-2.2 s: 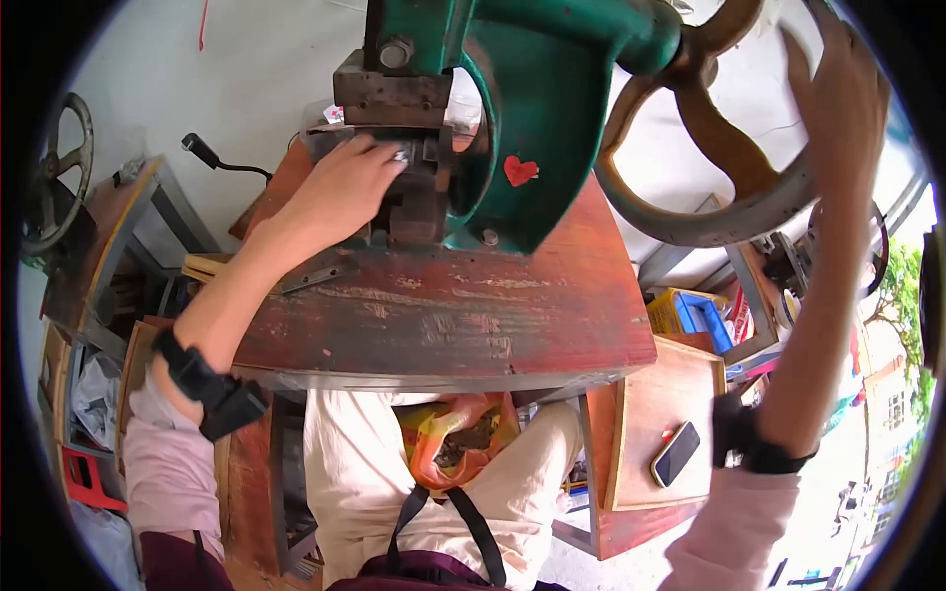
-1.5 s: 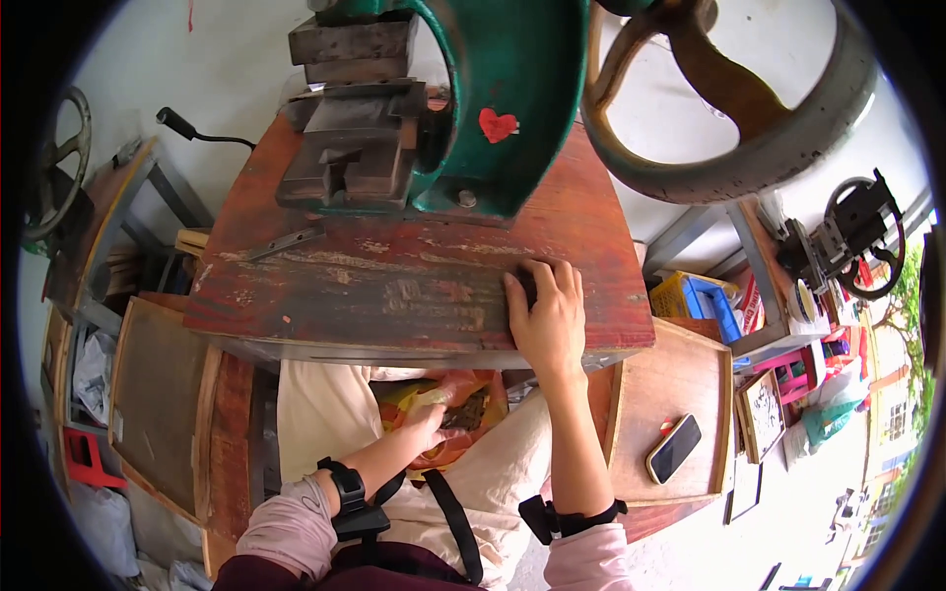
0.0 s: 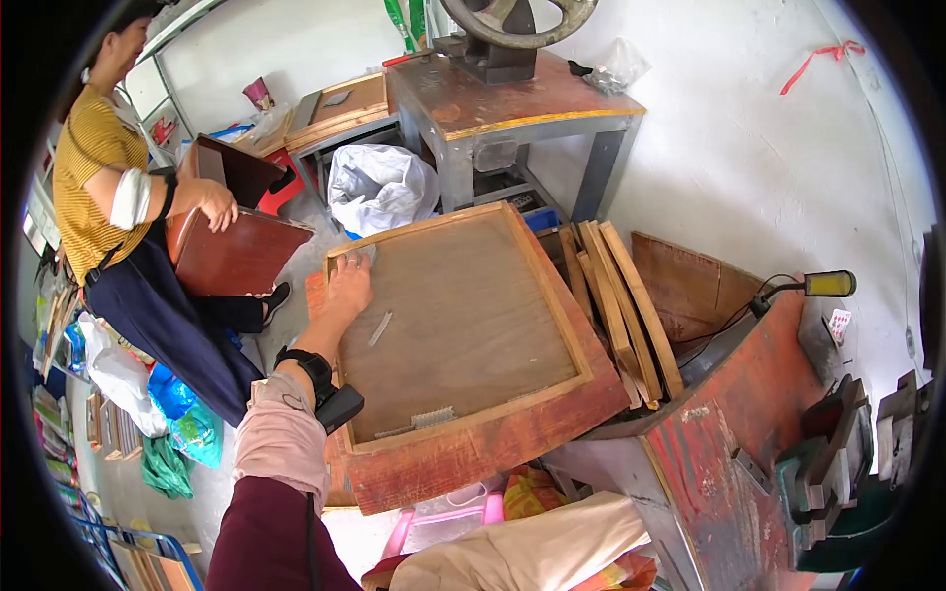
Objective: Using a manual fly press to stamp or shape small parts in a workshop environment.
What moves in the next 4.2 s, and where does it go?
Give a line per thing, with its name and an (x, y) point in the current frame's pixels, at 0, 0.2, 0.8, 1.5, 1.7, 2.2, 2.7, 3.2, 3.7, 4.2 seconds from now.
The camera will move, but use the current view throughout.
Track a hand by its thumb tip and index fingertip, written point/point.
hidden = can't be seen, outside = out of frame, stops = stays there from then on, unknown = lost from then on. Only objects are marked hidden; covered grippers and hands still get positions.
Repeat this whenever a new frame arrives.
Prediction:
block of small metal pieces: (365, 256) (364, 253) (367, 260) (377, 298) (376, 295) (454, 327) (746, 553) (741, 557) (739, 553) (736, 544)
left hand: (361, 287)/(362, 256) (359, 286)/(360, 250) (355, 273)/(358, 248) (372, 315)/(366, 292) (375, 312)/(367, 287) (458, 340)/(469, 314) (724, 561)/(755, 539) (720, 562)/(752, 541) (718, 560)/(750, 536) (713, 557)/(763, 524)
right hand: outside outside outside outside outside outside outside (783, 563)/(780, 541) (781, 569)/(779, 546) (725, 567)/(763, 540)

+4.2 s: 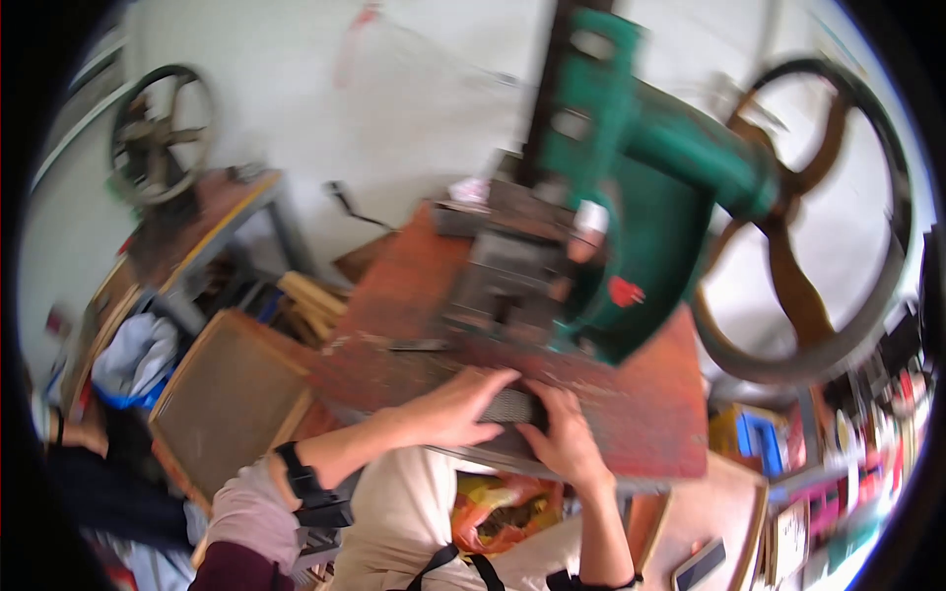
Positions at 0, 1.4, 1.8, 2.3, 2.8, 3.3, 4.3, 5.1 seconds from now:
block of small metal pieces: (510, 405) (530, 412) (544, 413) (538, 378) (541, 252) stops
flat dark metal bar: (421, 347) (421, 347) (421, 347) (421, 347) (421, 347) (443, 346) (530, 266) (532, 263)
left hand: (502, 429)/(520, 373) (519, 426)/(530, 387) (523, 426)/(536, 387) (514, 398)/(535, 350) (527, 251)/(498, 168) (437, 352)/(434, 330) (506, 260)/(500, 240) (514, 265)/(503, 237)
right hand: (529, 428)/(537, 383) (541, 427)/(557, 393) (548, 434)/(557, 396) (545, 406)/(581, 345) (549, 267)/(601, 231) (555, 263)/(602, 226) (562, 350)/(606, 306) (607, 424)/(617, 411)

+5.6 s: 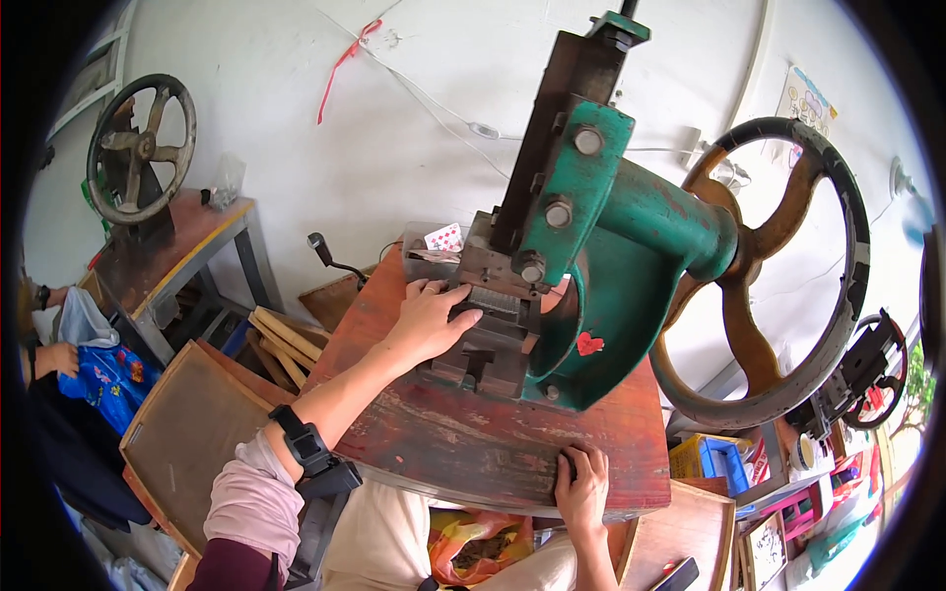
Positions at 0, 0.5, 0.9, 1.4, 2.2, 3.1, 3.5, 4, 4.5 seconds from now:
flat dark metal bar: (491, 318) (482, 313) (482, 313) (482, 313) (482, 313) (484, 315) (493, 317) (490, 317) (470, 315)
left hand: (475, 318)/(462, 288) (437, 325)/(417, 287) (330, 393)/(326, 375) (338, 395)/(334, 384) (350, 396)/(347, 390) (468, 314)/(452, 271) (482, 323)/(469, 292) (483, 319)/(469, 287) (452, 319)/(449, 307)
right hand: (567, 459)/(570, 451) (576, 455)/(578, 446) (575, 456)/(579, 445) (556, 377)/(565, 381) (580, 383)/(585, 381) (540, 446)/(538, 436) stops

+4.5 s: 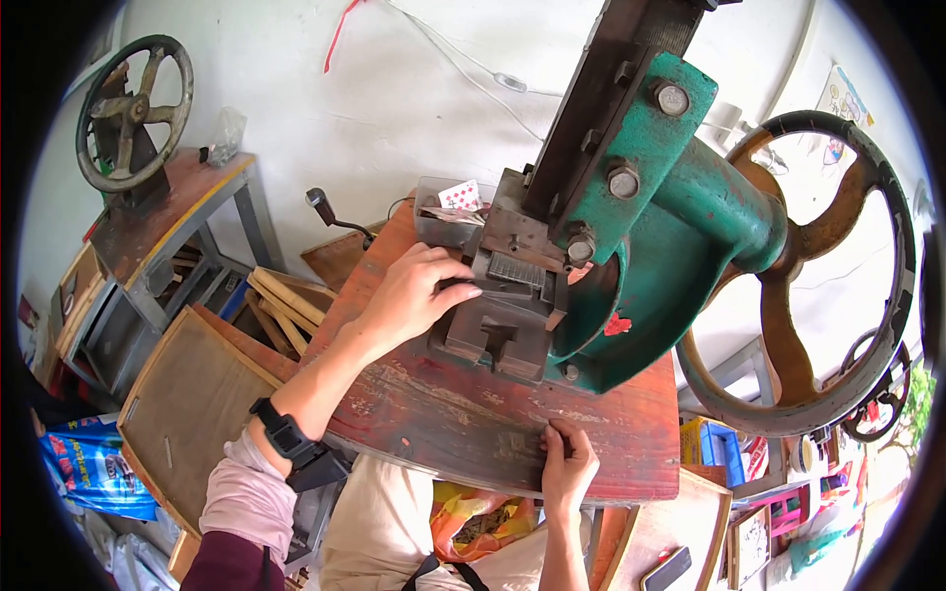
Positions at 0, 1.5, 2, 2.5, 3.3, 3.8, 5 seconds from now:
block of small metal pieces: (516, 270) (516, 274) (488, 282) (458, 429) (432, 440) (440, 437) (450, 434)
flat dark metal bar: (491, 287) (398, 380) stops
left hand: (470, 290)/(467, 276) (507, 295)/(500, 254) (480, 303)/(465, 270) (454, 447)/(443, 413) (447, 451)/(433, 418) stops
right hand: (555, 430)/(554, 425) (548, 429)/(550, 424) (547, 430)/(548, 425) (555, 426)/(553, 422) (453, 430)/(449, 419) (447, 428)/(444, 418) (471, 445)/(447, 427)

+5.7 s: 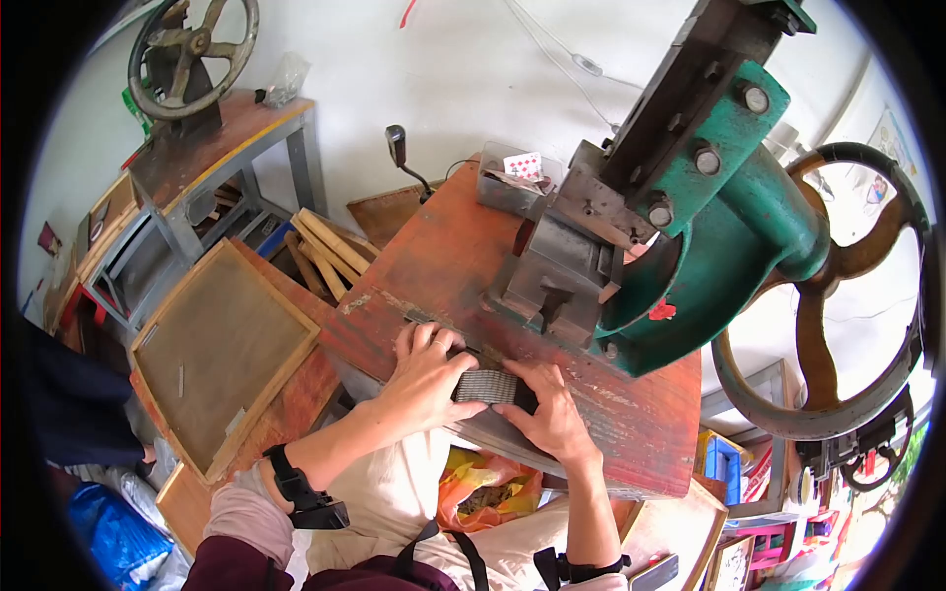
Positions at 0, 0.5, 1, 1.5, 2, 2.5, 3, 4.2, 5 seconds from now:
block of small metal pieces: (486, 387) (488, 387) (561, 266) (567, 242) stops
flat dark metal bar: (433, 325) (433, 325) (433, 325) (433, 325) (482, 297) (557, 251) stops
left hand: (475, 406)/(470, 367) (472, 405)/(489, 354) (542, 284)/(534, 203) (493, 268)/(496, 226) (450, 291)/(456, 275) (531, 242)/(525, 218) (543, 246)/(536, 214) (560, 245)/(549, 240) (556, 251)/(537, 243)
right hand: (503, 410)/(511, 360) (500, 413)/(516, 364) (563, 296)/(629, 250) (579, 255)/(623, 233) (581, 256)/(630, 231) (583, 357)/(627, 324) (582, 412)/(592, 399) (914, 244)/(916, 279) unknown

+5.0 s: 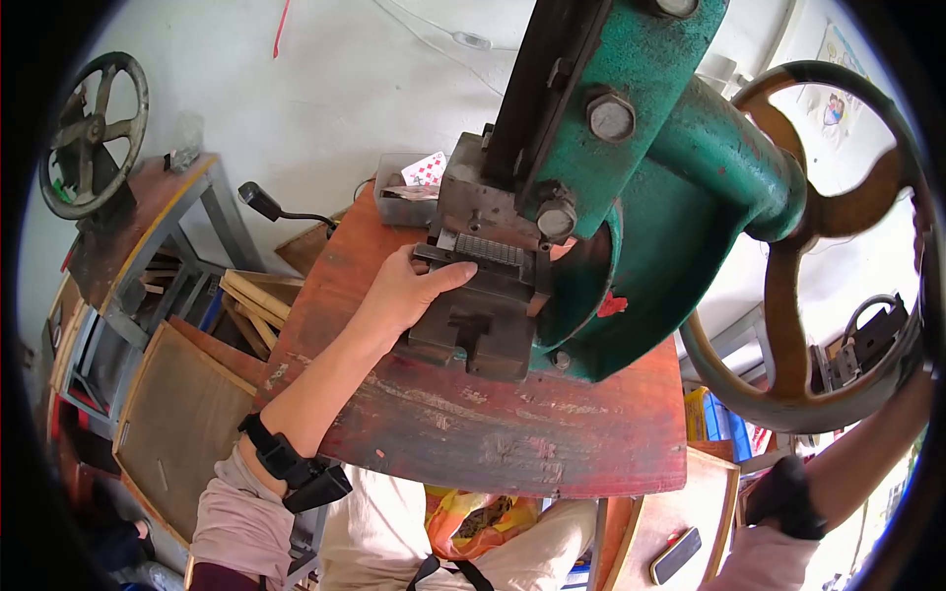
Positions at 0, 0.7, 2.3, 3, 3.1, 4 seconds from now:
large spoked press handwheel: (806, 214) (790, 201) hidden (750, 232) (750, 232) hidden
block of small metal pieces: (489, 251) (489, 251) (417, 450) hidden hidden hidden
flat dark metal bar: (473, 270) (464, 257) hidden hidden hidden (424, 376)
left hand: (472, 270)/(455, 260) (455, 238)/(418, 204) (421, 408)/(466, 435) (459, 514)/(455, 515) (457, 523)/(453, 525) (176, 474)/(170, 469)

